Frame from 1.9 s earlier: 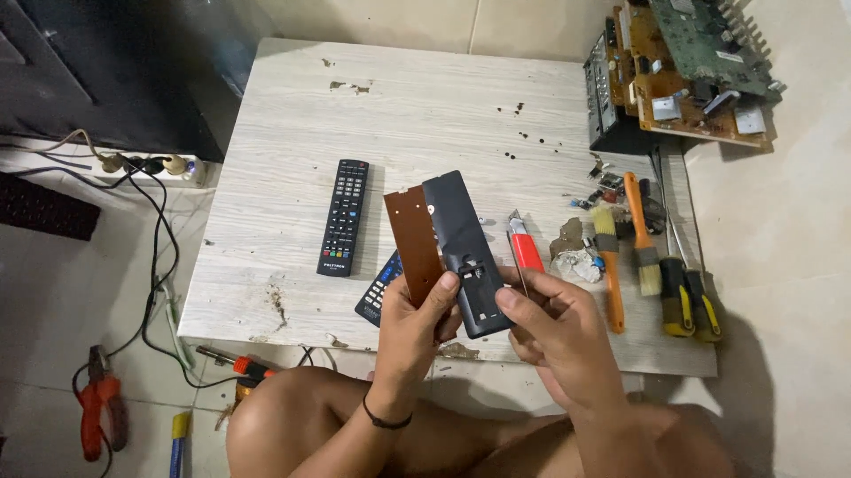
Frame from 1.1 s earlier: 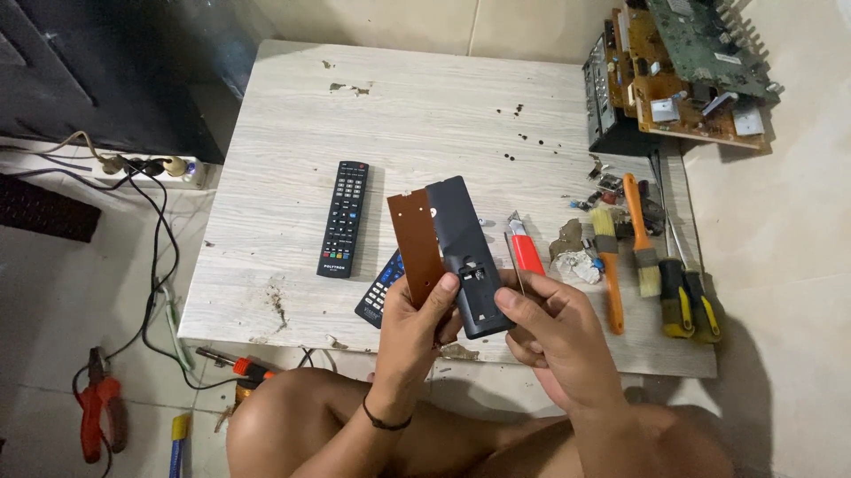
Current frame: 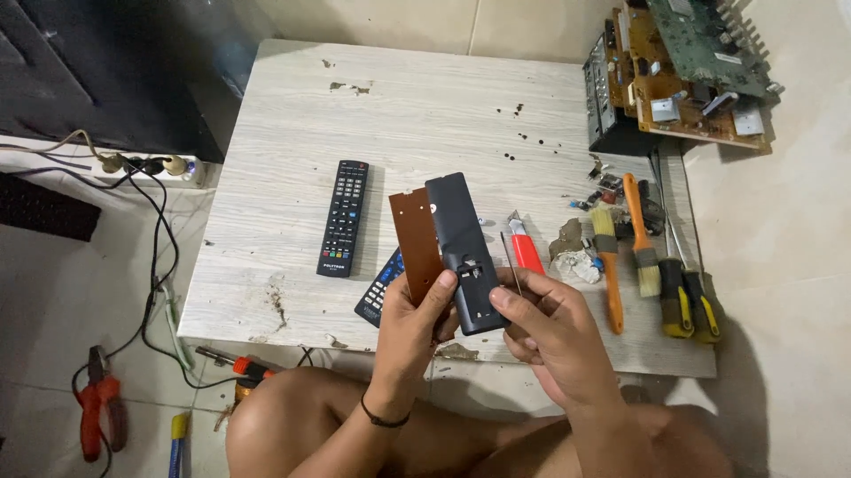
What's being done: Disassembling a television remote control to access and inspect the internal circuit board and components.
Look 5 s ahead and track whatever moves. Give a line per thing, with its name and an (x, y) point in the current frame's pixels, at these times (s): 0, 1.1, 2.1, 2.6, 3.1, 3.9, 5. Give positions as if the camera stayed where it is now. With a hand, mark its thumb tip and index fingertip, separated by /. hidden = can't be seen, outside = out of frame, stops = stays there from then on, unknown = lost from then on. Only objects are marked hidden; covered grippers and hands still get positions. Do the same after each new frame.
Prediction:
brown and green remote circuit board: (419, 248) (338, 231) (354, 232) (364, 232) (370, 234) (400, 241) (448, 243)
black remote back casing: (465, 254) (570, 219) (564, 217) stops
small green-handled screwdriver: (516, 283) (602, 261) (569, 248) (547, 257) (552, 270) (560, 290) hidden
blue and white battery: hidden (470, 231) (470, 231) (470, 231) (470, 231) (471, 234) (484, 296)
blue and white battery: hidden (470, 220) (470, 220) (470, 220) (470, 220) hidden (491, 288)
left hand: (447, 279)/(453, 287) (341, 231)/(350, 229) (359, 237)/(367, 225) (365, 239)/(375, 222) (371, 241)/(381, 226) (399, 250)/(410, 230) (441, 266)/(456, 237)
right hand: (504, 299)/(489, 278) (582, 259)/(590, 251) (569, 257)/(570, 245) (549, 268)/(553, 261) (492, 236)/(492, 231) (473, 244)/(480, 232) (495, 299)/(484, 278)

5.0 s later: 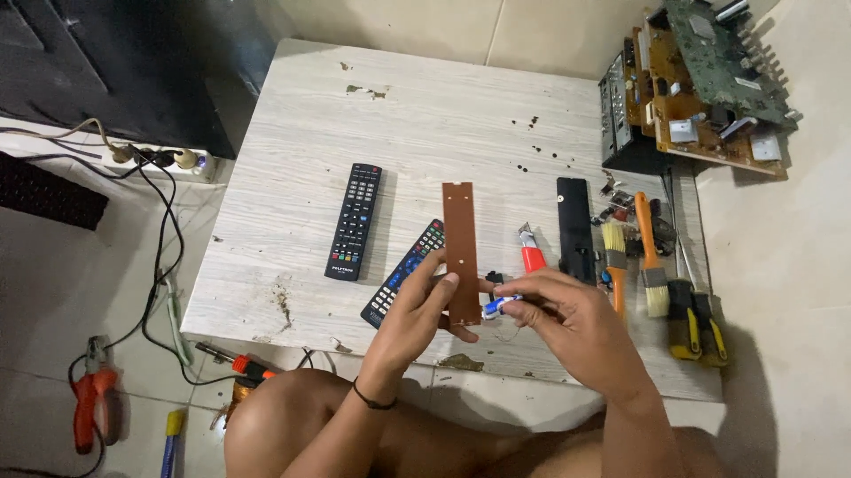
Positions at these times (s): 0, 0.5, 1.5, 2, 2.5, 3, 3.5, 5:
brown and green remote circuit board: (460, 254) (490, 253) (484, 251) (482, 245) (481, 239) (498, 236) (493, 243) (499, 243)
blue and white battery: (497, 309) (483, 314) (482, 295) (482, 289) (480, 279) (482, 295) hidden hidden
blue and white battery: (504, 301) (491, 315) (486, 313) (487, 308) hidden hidden hidden hidden
left hand: (453, 276)/(468, 248) (468, 291)/(486, 280) (484, 307)/(491, 275) (486, 303)/(488, 273) (479, 306)/(475, 251) (471, 305)/(485, 250) (471, 292)/(467, 257) (484, 298)/(479, 265)
right hand: (505, 313)/(495, 291) (499, 308)/(487, 293) (489, 304)/(489, 281) (491, 304)/(495, 276) (477, 298)/(489, 275) (493, 292)/(497, 276) (486, 292)/(479, 275) (496, 291)/(488, 283)

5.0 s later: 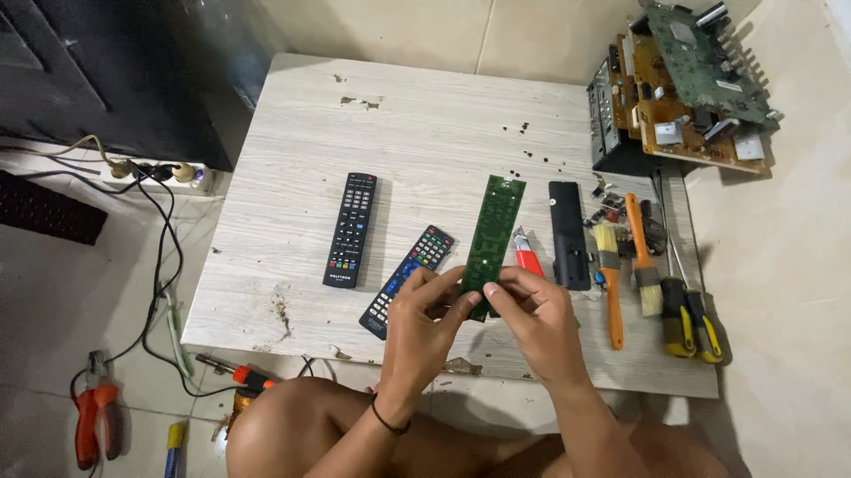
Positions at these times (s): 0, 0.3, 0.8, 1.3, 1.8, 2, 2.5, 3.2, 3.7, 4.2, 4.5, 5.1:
brown and green remote circuit board: (491, 247) (487, 247) (482, 247) (479, 249) (485, 248) (487, 248) (485, 249) (506, 248) (509, 253) (497, 255) stops
blue and white battery: hidden hidden hidden hidden hidden hidden hidden (490, 314) (509, 314) (503, 315) (497, 316) (483, 309)
left hand: (477, 301)/(472, 268) (473, 293)/(465, 266) (479, 297)/(468, 276) (476, 298)/(467, 283) (481, 296)/(466, 276) (481, 301)/(469, 283) (479, 299)/(470, 281) (479, 311)/(492, 280) (507, 353)/(504, 287) (499, 333)/(492, 293) (495, 325)/(485, 296) (482, 320)/(474, 292)
right hand: (489, 294)/(481, 286) (483, 287)/(479, 296) (491, 287)/(482, 292) (485, 292)/(478, 289) (480, 287)/(478, 293) (486, 291)/(481, 288) (482, 294)/(480, 292) (515, 284)/(497, 276) (521, 286)/(499, 278) (515, 291)/(495, 280) stops

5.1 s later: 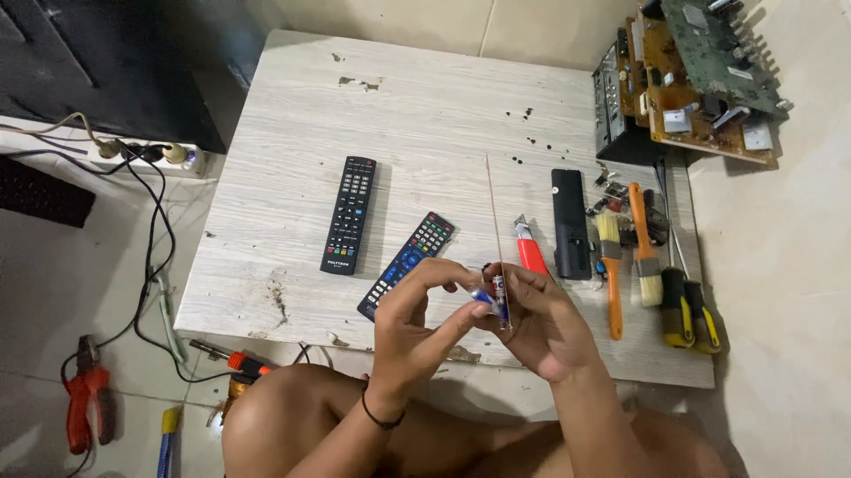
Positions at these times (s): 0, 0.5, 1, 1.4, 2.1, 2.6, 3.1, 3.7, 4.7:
brown and green remote circuit board: (499, 242) (507, 239) (503, 233) (497, 233) (433, 252) (446, 263) (445, 263) (442, 263) (432, 259)
blue and white battery: (485, 300) (487, 292) (487, 298) (486, 293) (466, 313) (451, 323) (464, 317) (460, 317) (459, 311)
blue and white battery: (500, 296) (506, 295) (505, 281) (501, 278) hidden hidden hidden hidden hidden
left hand: (485, 311)/(477, 283) (485, 311)/(478, 297) (484, 297)/(481, 277) (486, 289)/(480, 273) (444, 271)/(472, 251) (438, 268)/(489, 263) (433, 260)/(488, 263) (432, 261)/(489, 265) (422, 267)/(478, 267)
right hand: (514, 278)/(491, 270) (523, 273)/(498, 263) (524, 265)/(499, 258) (521, 263)/(496, 255) (455, 326)/(456, 299) (469, 322)/(464, 302) (473, 319)/(474, 301) (470, 319)/(462, 295) (463, 336)/(464, 315)

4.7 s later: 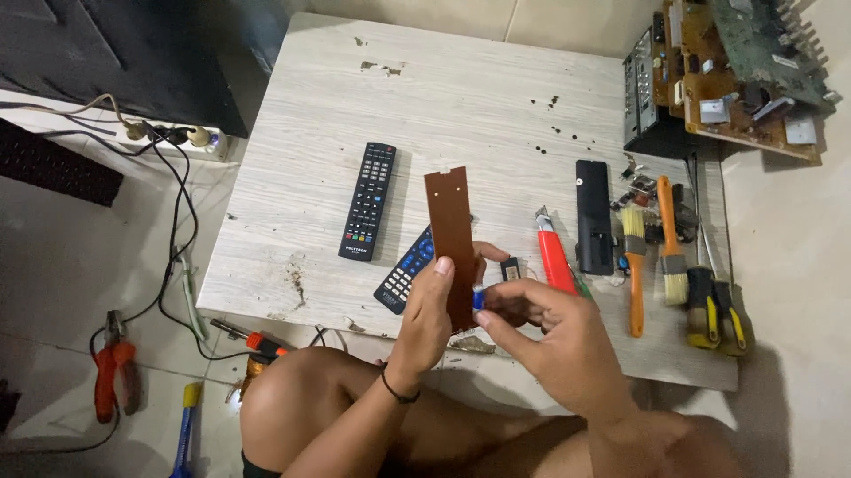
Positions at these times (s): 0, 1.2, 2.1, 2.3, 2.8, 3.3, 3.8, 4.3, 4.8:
brown and green remote circuit board: (453, 247) (450, 244) (426, 246) (427, 246) (432, 247) (435, 248) (426, 236) (447, 242) (431, 239)
blue and white battery: (479, 301) (466, 304) (456, 304) (456, 305) (459, 308) (460, 310) (451, 294) (469, 298) (464, 290)
left hand: (443, 255)/(501, 257) (460, 286)/(480, 263) (446, 280)/(456, 254) (448, 280)/(458, 257) (451, 282)/(464, 260) (455, 285)/(469, 262) (444, 268)/(458, 236) (465, 268)/(473, 240) (461, 273)/(460, 228)
right hand: (482, 326)/(484, 305) (475, 324)/(474, 295) (461, 315)/(461, 292) (455, 304)/(454, 299) (456, 301)/(456, 302) (457, 321)/(461, 300) (508, 298)/(507, 269) (514, 299)/(508, 275) (525, 269)/(506, 255)

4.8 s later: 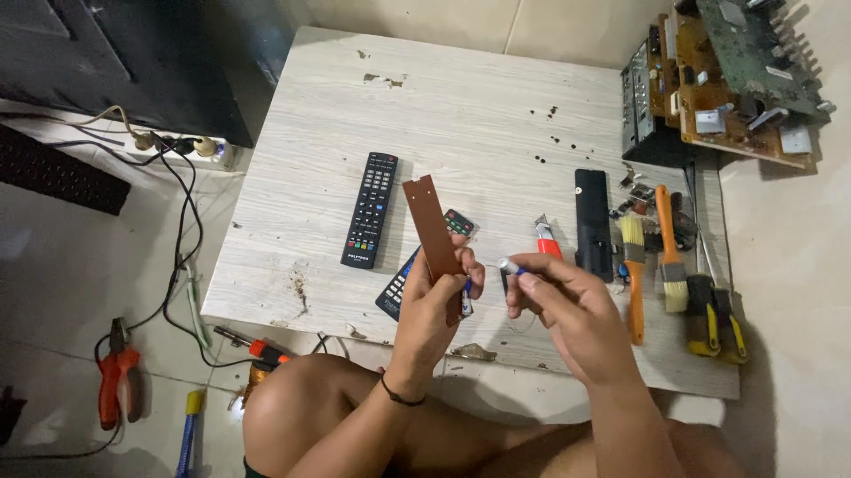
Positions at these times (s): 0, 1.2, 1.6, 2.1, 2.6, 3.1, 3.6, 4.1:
brown and green remote circuit board: (435, 247) (434, 246) (444, 237) (469, 237) (483, 233) (475, 234) (469, 234) (466, 238)
blue and white battery: (467, 297) (475, 282) (499, 282) (494, 280) stops
blue and white battery: (512, 268) (487, 289) (509, 286) (506, 286) (506, 284) (504, 287) (507, 278) (501, 281)
left hand: (464, 280)/(463, 237) (462, 269)/(459, 233) (446, 249)/(472, 231) (470, 260)/(489, 248) (483, 268)/(487, 256) (489, 268)/(487, 261) stops
right hand: (526, 277)/(508, 263) (480, 302)/(484, 287) (502, 296)/(495, 284) (500, 295)/(494, 281) (498, 291)/(500, 281) (493, 297)/(501, 289) (502, 286)/(501, 270) (504, 275)/(508, 260)

